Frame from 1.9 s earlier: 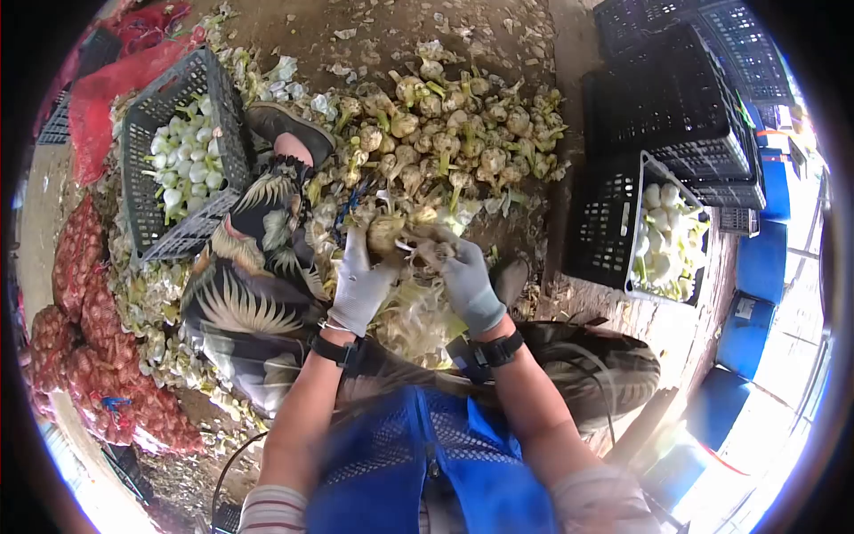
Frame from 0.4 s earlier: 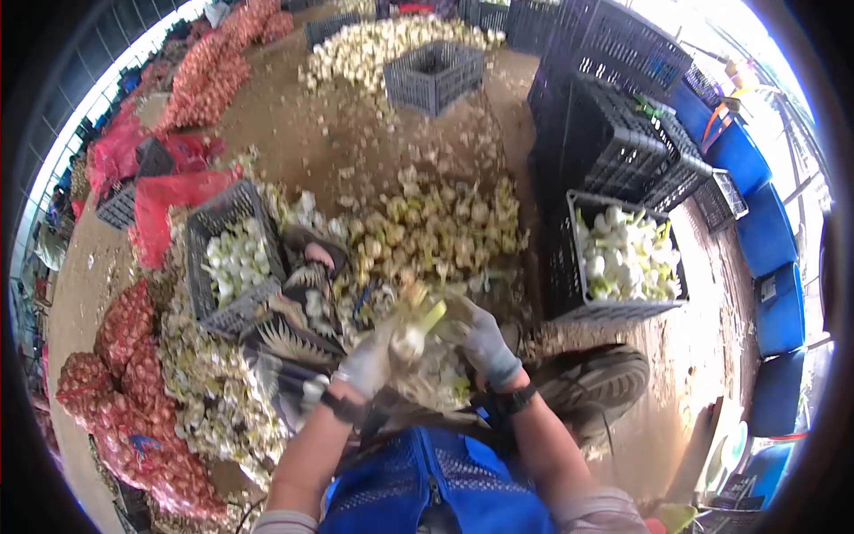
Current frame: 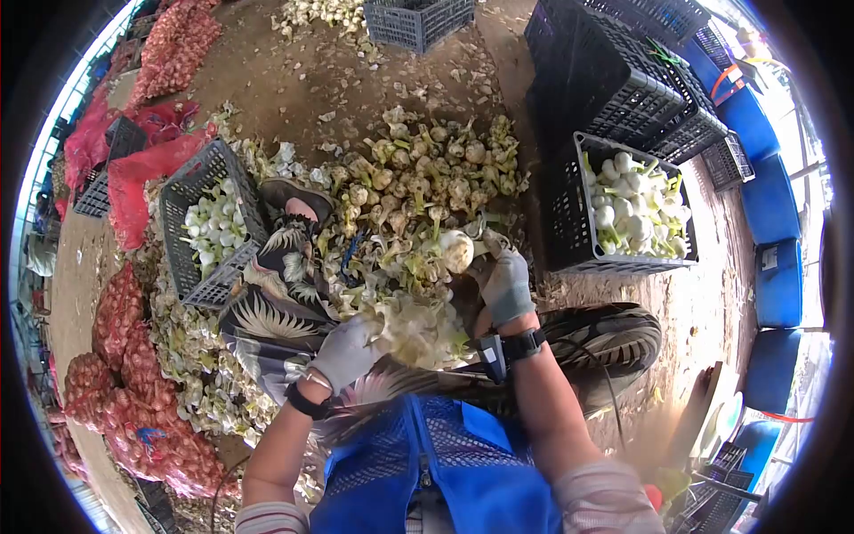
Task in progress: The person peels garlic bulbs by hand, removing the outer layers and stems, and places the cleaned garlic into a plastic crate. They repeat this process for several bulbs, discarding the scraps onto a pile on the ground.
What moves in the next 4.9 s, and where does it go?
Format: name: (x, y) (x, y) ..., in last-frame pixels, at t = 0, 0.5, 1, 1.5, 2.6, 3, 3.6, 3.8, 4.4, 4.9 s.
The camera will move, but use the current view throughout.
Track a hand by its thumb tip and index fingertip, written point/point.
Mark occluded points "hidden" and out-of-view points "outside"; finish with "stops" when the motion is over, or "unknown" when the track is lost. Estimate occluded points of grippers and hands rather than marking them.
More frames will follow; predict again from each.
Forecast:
garlic bulb with green stem: (455, 250) (403, 267) (406, 264) (381, 280) (425, 284) (427, 291) (457, 256) hidden hidden hidden
garlic bulb with green stem: hidden hidden hidden hidden hidden hidden hidden hidden (452, 190) (383, 267)
left hand: (392, 334)/(387, 310) (378, 289)/(386, 268) (396, 304)/(387, 283) (386, 290)/(379, 264) (381, 309)/(387, 309) (417, 309)/(404, 298) (407, 297)/(407, 284) (401, 298)/(394, 293) (391, 263)/(386, 260) (390, 274)/(374, 245)
right hand: (486, 234)/(479, 233) (420, 270)/(418, 250) (428, 246)/(427, 237) (414, 276)/(411, 275) (444, 251)/(430, 266) (439, 254)/(427, 270) (484, 239)/(479, 229) (596, 186)/(603, 167) (446, 195)/(450, 183) (407, 247)/(406, 245)

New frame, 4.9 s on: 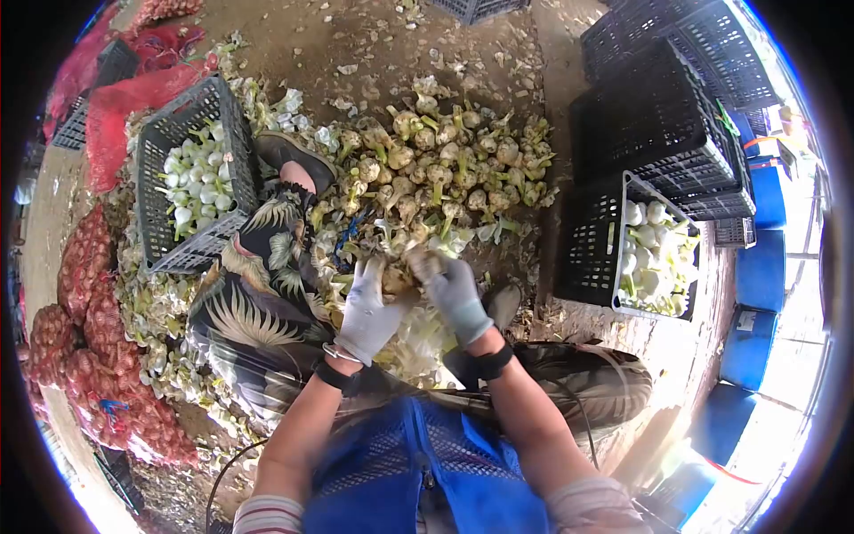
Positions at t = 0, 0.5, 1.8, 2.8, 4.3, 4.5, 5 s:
garlic bulb with green stem: (396, 279) (390, 298) (468, 285) (462, 310) hidden hidden hidden
garlic bulb with green stem: hidden hidden hidden hidden (405, 270) (400, 280) (390, 309)
left hand: (405, 292)/(391, 253) (388, 306)/(391, 283) (381, 335)/(361, 317) (441, 321)/(451, 325) (422, 291)/(391, 247) (410, 301)/(384, 258) (392, 315)/(393, 284)
right hand: (428, 261)/(425, 255) (425, 303)/(417, 288) (495, 275)/(483, 275) (490, 291)/(484, 285) (432, 276)/(421, 264) (428, 273)/(422, 257) (421, 312)/(415, 294)

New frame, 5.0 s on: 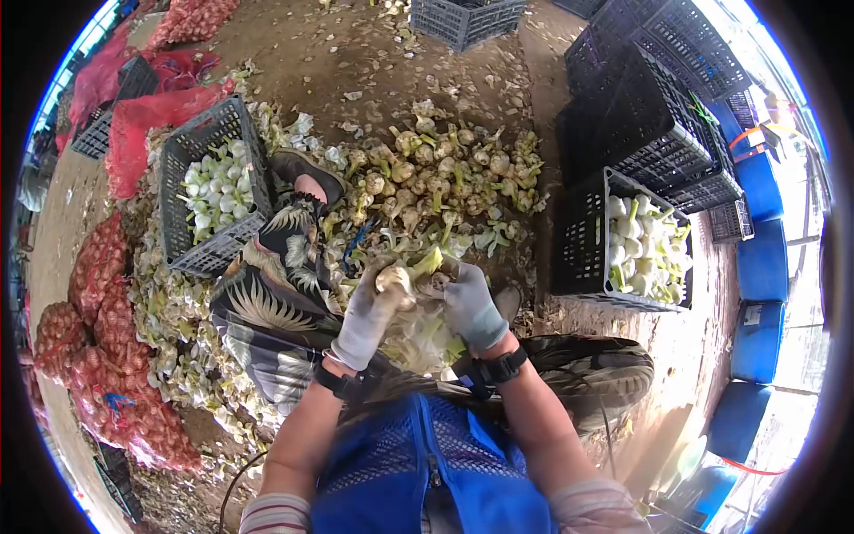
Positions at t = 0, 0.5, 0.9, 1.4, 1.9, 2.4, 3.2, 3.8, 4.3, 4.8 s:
garlic bulb with green stem: (394, 284) (409, 306) (427, 290) (438, 273) (441, 289) (438, 269) (463, 267) (447, 274) (447, 275) (458, 280)
left hand: (396, 288)/(397, 265) (395, 277)/(430, 282) (407, 302)/(410, 290) (381, 277)/(387, 270) (422, 284)/(415, 265) (440, 295)/(427, 296) (435, 305)/(436, 281) (409, 296)/(418, 283) (424, 298)/(423, 304) (402, 290)/(401, 291)
right hand: (421, 285)/(416, 271) (449, 282)/(443, 255) (454, 274)/(451, 264) (468, 261)/(464, 253) (460, 274)/(455, 265) (471, 259)/(466, 252) (491, 260)/(487, 253) (470, 277)/(469, 262) (472, 265)/(465, 260) (474, 270)/(474, 265)

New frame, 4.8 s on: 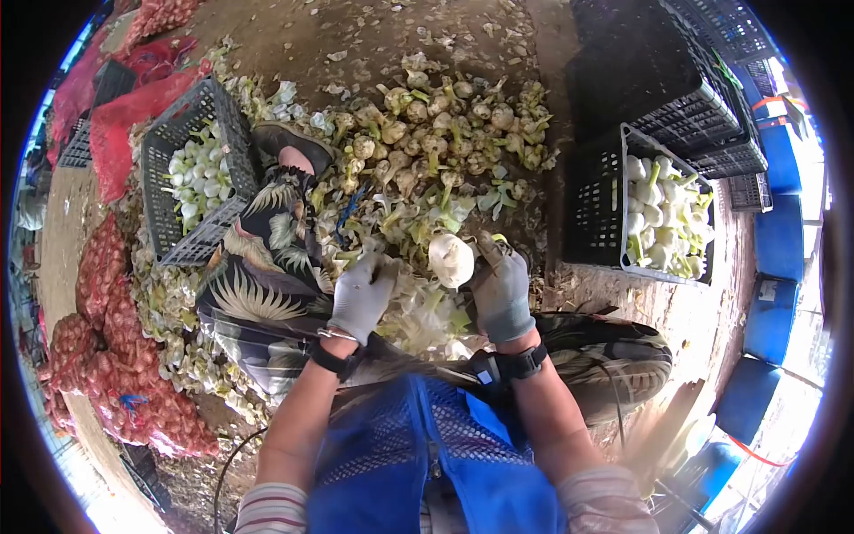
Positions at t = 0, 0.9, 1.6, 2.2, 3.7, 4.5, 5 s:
garlic bulb with green stem: hidden hidden (405, 234) (386, 259) (437, 259) (404, 253) (393, 258)
left hand: (391, 270)/(391, 271) (397, 252)/(396, 241) (423, 239)/(405, 211) (397, 274)/(388, 237) (413, 278)/(407, 273) (401, 264)/(395, 236) (372, 247)/(384, 239)
right hand: (469, 247)/(470, 241) (518, 188)/(521, 175) (448, 206)/(434, 209) (426, 259)/(418, 246) (464, 236)/(444, 232) (430, 265)/(419, 267) (450, 270)/(446, 262)

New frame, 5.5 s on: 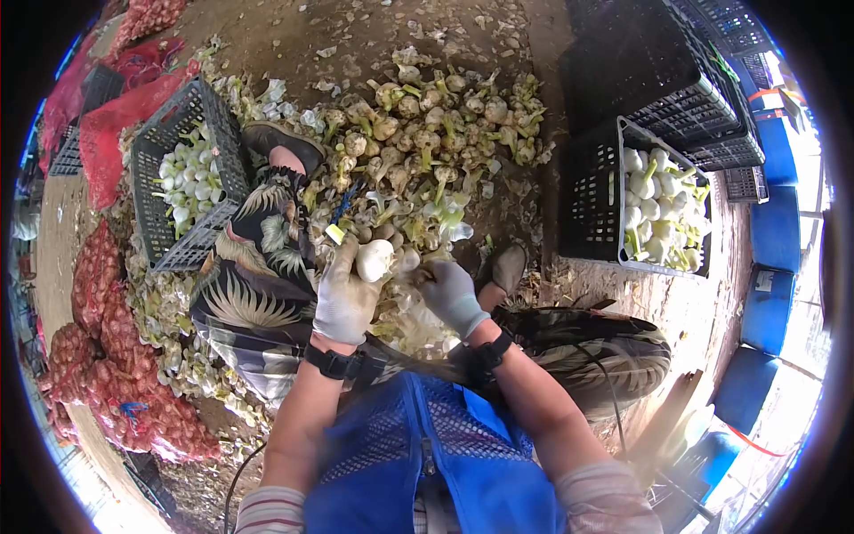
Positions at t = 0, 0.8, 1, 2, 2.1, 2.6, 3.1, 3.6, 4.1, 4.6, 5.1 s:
garlic bulb with green stem: hidden hidden hidden hidden hidden hidden hidden hidden (445, 181) (380, 241) (383, 250)
left hand: (363, 245)/(372, 232) (348, 236)/(372, 231) (338, 237)/(360, 236) (335, 234)/(370, 235) (329, 237)/(375, 238) (354, 236)/(389, 247) (377, 250)/(382, 231) (388, 249)/(388, 233) (375, 229)/(374, 217) (387, 259)/(370, 223) (392, 265)/(383, 230)
right hand: (414, 274)/(415, 270) (406, 277)/(403, 249) (386, 308)/(381, 297) (403, 288)/(394, 293) (410, 269)/(397, 283) (407, 268)/(392, 278) (405, 270)/(404, 241) (594, 182)/(590, 172) (448, 194)/(454, 187) (426, 218)/(421, 215) (421, 251)/(412, 234)

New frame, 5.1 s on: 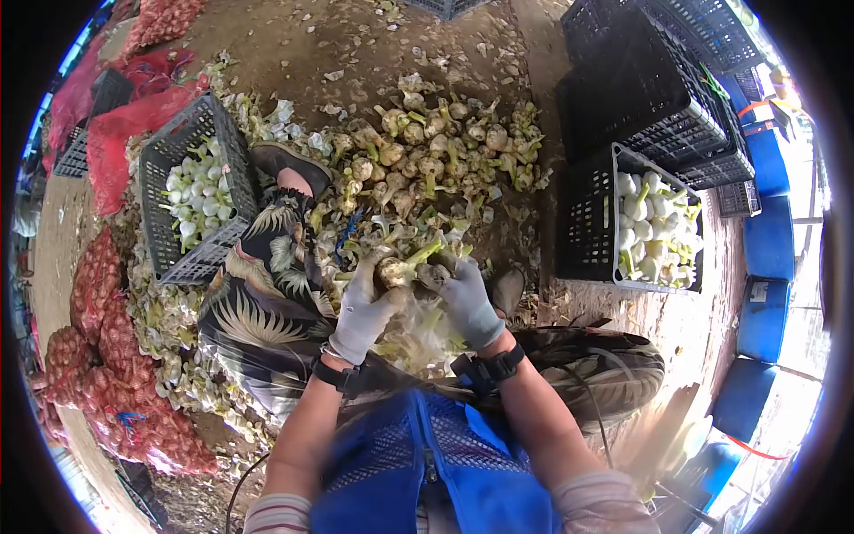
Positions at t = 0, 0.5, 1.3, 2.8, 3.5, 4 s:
garlic bulb with green stem: (394, 272) (415, 313) (414, 276) (404, 308) (413, 309) (453, 272)
left hand: (402, 286)/(394, 253) (396, 270)/(427, 287) (425, 293)/(407, 258) (392, 283)/(413, 300) (398, 292)/(416, 288) (416, 303)/(413, 304)
right hand: (429, 273)/(421, 258) (424, 277)/(416, 253) (443, 264)/(437, 255) (428, 298)/(424, 282) (428, 292)/(420, 283) (476, 265)/(461, 262)

